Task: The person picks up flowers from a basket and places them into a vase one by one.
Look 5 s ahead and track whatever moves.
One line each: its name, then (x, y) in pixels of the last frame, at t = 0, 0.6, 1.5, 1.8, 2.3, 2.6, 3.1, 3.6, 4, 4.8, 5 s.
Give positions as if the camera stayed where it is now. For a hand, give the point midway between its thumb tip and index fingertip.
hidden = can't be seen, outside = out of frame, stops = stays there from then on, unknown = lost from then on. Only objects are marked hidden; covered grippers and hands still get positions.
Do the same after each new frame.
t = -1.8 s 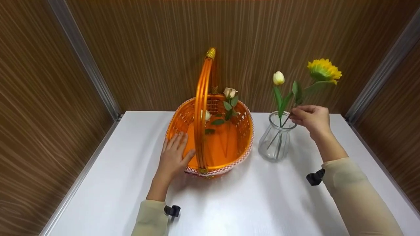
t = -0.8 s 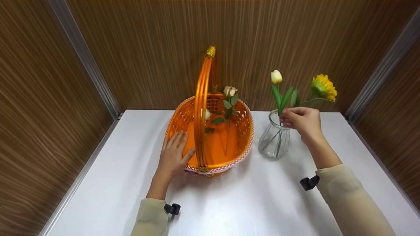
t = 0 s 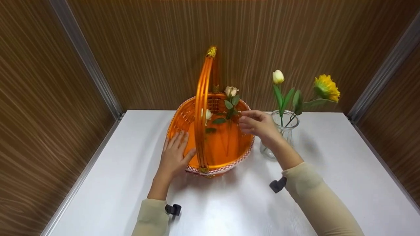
white rose: (208, 115) (208, 115) (208, 115) (208, 115) (208, 115) (208, 115) (201, 116) (199, 116) (199, 115) (210, 107) (212, 105)
right hand: (245, 115) (233, 120) (220, 124) (217, 125) (213, 127) (212, 131) (213, 138) (214, 140) (215, 139) (212, 131) (213, 129)

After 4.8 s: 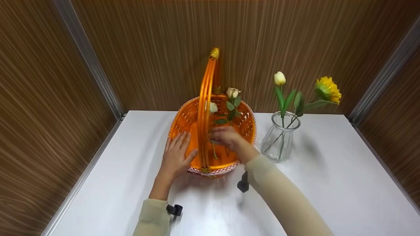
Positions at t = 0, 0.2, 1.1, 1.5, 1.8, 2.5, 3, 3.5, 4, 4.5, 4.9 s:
white rose: (212, 108) (214, 106) (218, 95) (223, 90) (225, 88) (231, 81) (246, 74) (262, 69) (277, 65) (292, 59) (301, 57)
right hand: (214, 131) (214, 130) (222, 129) (225, 125) (228, 124) (236, 121) (248, 117) (261, 111) (274, 109) (286, 106) (291, 102)

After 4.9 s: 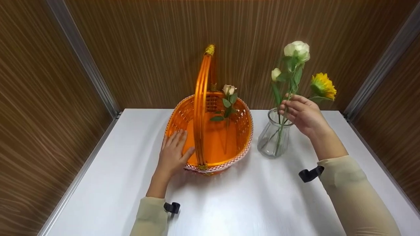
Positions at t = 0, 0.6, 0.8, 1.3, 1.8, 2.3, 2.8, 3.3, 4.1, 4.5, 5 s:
white rose: (297, 53) (305, 47) (303, 48) (305, 35) (299, 48) (301, 58) (307, 63) (296, 79) stops
right hand: (287, 98) (291, 88) (293, 86) (292, 85) (287, 96) (289, 103) (290, 108) (291, 111) (268, 113) (254, 114) (246, 110)

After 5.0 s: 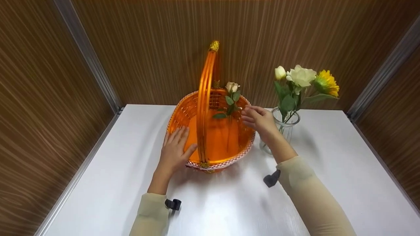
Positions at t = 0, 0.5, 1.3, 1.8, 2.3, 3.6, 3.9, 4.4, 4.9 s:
peach rose: (232, 88) (232, 88) (232, 88) (232, 88) (231, 88) (235, 79) (240, 74) (247, 71) (256, 67)
right hand: (249, 107) (243, 108) (239, 113) (236, 116) (235, 115) (234, 109) (239, 108) (245, 107) (254, 108)

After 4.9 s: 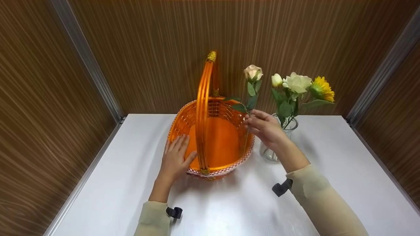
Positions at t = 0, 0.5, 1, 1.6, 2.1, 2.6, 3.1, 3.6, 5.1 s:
peach rose: (253, 75) (275, 71) (288, 69) (310, 66) (329, 67) (364, 72) (396, 78) (386, 78) (313, 111)
right hand: (253, 114) (268, 114) (277, 114) (290, 115) (301, 114) (316, 112) (329, 109) (323, 111) (286, 144)

